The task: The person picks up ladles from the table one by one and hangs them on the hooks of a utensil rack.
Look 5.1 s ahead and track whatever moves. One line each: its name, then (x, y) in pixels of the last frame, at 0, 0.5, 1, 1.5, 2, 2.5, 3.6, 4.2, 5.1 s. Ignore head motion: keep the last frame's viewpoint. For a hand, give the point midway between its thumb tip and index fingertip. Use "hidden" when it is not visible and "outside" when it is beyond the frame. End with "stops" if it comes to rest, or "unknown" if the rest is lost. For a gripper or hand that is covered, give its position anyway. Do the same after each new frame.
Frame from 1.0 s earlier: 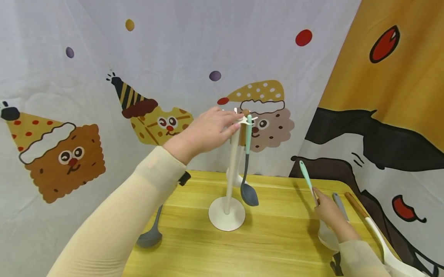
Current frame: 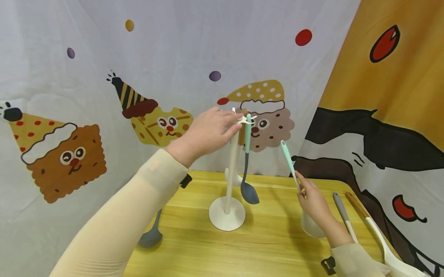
white ladle with mint green handle: (300, 192) (296, 188) (290, 183) (289, 181) (285, 178) (281, 175) (271, 170) (268, 170) (258, 169)
right hand: (300, 183) (296, 181) (290, 178) (288, 176) (285, 174) (281, 172) (273, 169) (268, 169) (259, 170)

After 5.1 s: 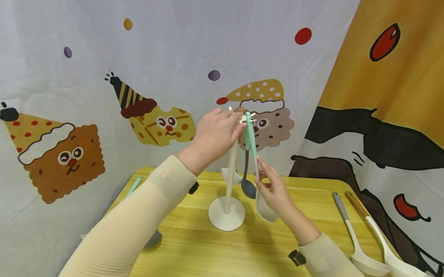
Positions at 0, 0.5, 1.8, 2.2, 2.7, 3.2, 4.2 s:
white ladle with mint green handle: (257, 169) (253, 170) (247, 167) stops
left hand: (246, 120) (246, 120) (246, 120) (244, 120) (238, 121) (235, 122) (234, 123)
right hand: (258, 170) (253, 170) (266, 180) (282, 184) (301, 185) (307, 186) (347, 199)

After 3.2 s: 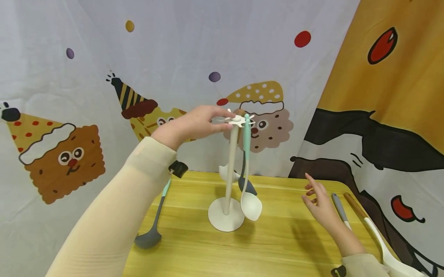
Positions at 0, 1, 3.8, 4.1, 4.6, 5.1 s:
white ladle with gray handle: (348, 226) (348, 226) (345, 221) (341, 214) (332, 203) (320, 194)
right hand: (306, 186) (346, 200) (345, 208) (342, 202) (332, 192) (321, 184)

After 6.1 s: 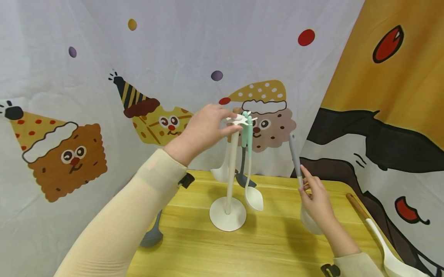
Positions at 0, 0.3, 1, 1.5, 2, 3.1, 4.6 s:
white ladle with gray handle: (302, 186) (295, 183) (283, 180) (274, 177) (269, 175) (259, 174) (241, 175)
right hand: (302, 178) (296, 177) (283, 175) (275, 172) (269, 170) (259, 170) (244, 173)

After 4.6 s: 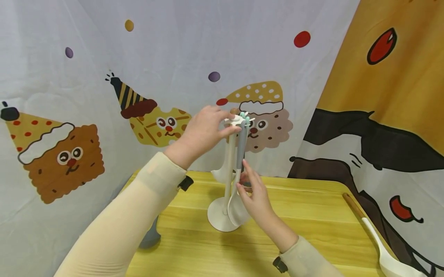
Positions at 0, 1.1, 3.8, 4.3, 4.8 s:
right hand: (241, 173) (262, 177) unknown

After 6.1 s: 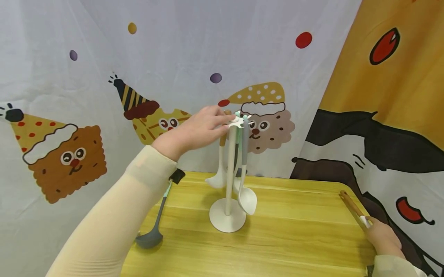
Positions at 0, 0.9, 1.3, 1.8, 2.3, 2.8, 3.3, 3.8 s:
white ladle with wooden handle: (373, 232) (368, 220) (361, 213) (352, 206) (338, 196) (326, 188) (317, 182) (307, 179)
right hand: (371, 226) (368, 215) (362, 205) (352, 197) (337, 188) (325, 180) (316, 175) (307, 172)

